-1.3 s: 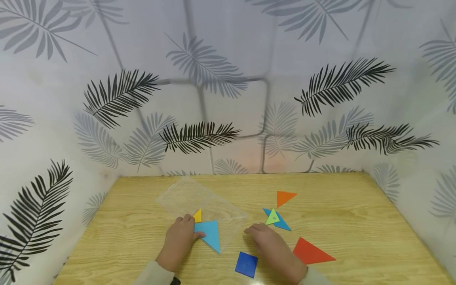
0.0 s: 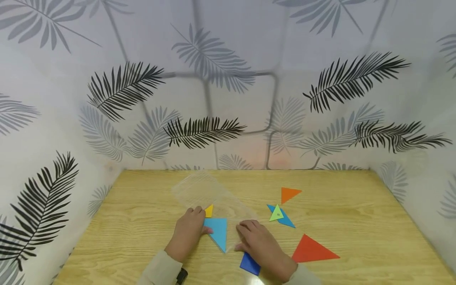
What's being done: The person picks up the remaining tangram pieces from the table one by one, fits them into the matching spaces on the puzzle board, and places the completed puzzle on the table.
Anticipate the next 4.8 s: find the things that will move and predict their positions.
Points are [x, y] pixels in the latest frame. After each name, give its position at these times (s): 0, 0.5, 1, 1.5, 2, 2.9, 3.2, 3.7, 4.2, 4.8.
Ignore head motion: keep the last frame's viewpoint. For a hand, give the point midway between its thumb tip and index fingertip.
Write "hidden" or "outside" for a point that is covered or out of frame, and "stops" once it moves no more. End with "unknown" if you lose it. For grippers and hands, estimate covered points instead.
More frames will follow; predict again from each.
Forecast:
clear plastic tangram case with light blue and yellow triangles: [215, 206] [220, 206] [227, 210] [236, 217] [241, 222] [243, 224] [243, 224] [245, 221] stops
dark blue square: [250, 264] [259, 269] [272, 277] outside hidden hidden hidden hidden hidden hidden
left hand: [211, 218] [214, 219] [220, 221] [227, 226] [229, 230] [231, 230] [231, 230] [234, 228] stops
right hand: [236, 228] [241, 233] [248, 244] [257, 256] [258, 269] [254, 278] [254, 276] [253, 271] [253, 269] [254, 266]

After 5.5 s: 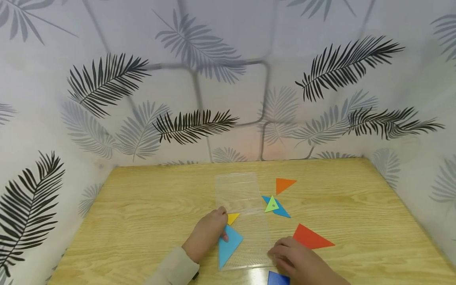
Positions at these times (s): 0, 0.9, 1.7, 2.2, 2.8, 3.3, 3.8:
large red triangle: [308, 238] [303, 240] [297, 239] [297, 238] [286, 251] [282, 252] [281, 254]
right hand: [269, 248] [304, 233] [302, 235] [302, 229] [291, 238] [288, 239] [287, 240]

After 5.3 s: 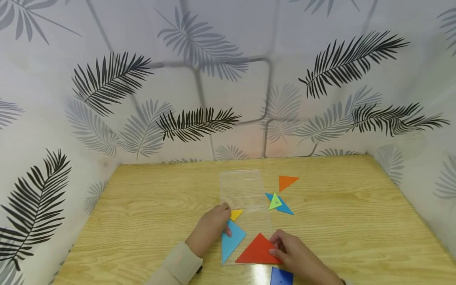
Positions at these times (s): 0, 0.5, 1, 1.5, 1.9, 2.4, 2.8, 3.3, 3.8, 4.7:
large red triangle: [260, 253] [255, 253] [250, 253] [248, 253] stops
right hand: [266, 240] [261, 241] [258, 243] [255, 241] [254, 241] [255, 240] [251, 246] stops

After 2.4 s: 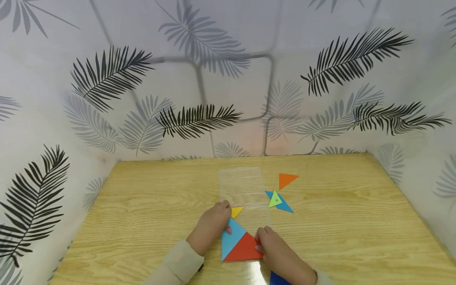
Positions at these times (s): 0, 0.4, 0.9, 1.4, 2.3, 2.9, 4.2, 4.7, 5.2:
blue parallelogram: [282, 203] [282, 203] [282, 203] [282, 203] [282, 203] [282, 203] [280, 197] [279, 192] [279, 190]
right hand: [255, 238] [251, 243] [252, 244] [253, 244] [250, 243] [251, 241] [275, 196] [274, 190] [275, 189]

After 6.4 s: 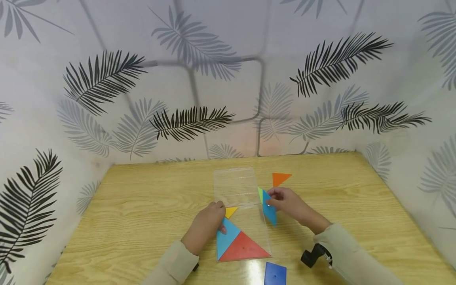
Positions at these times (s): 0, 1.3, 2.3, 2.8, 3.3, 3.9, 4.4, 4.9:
blue parallelogram: [269, 208] [261, 233] stops
right hand: [264, 195] [255, 215] [255, 219] [255, 221] [256, 222] stops

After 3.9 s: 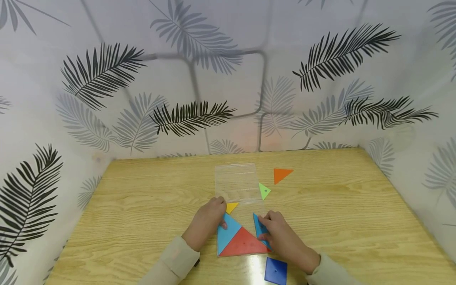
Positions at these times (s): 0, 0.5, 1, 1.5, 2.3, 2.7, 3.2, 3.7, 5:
dark blue square: [276, 271] [276, 271] [276, 271] [276, 271] [276, 271] [276, 271] [276, 271] [276, 271] [263, 269]
right hand: [257, 219] [257, 220] [257, 221] [256, 231] [257, 220] [257, 220] [262, 232] [273, 264] [262, 257]

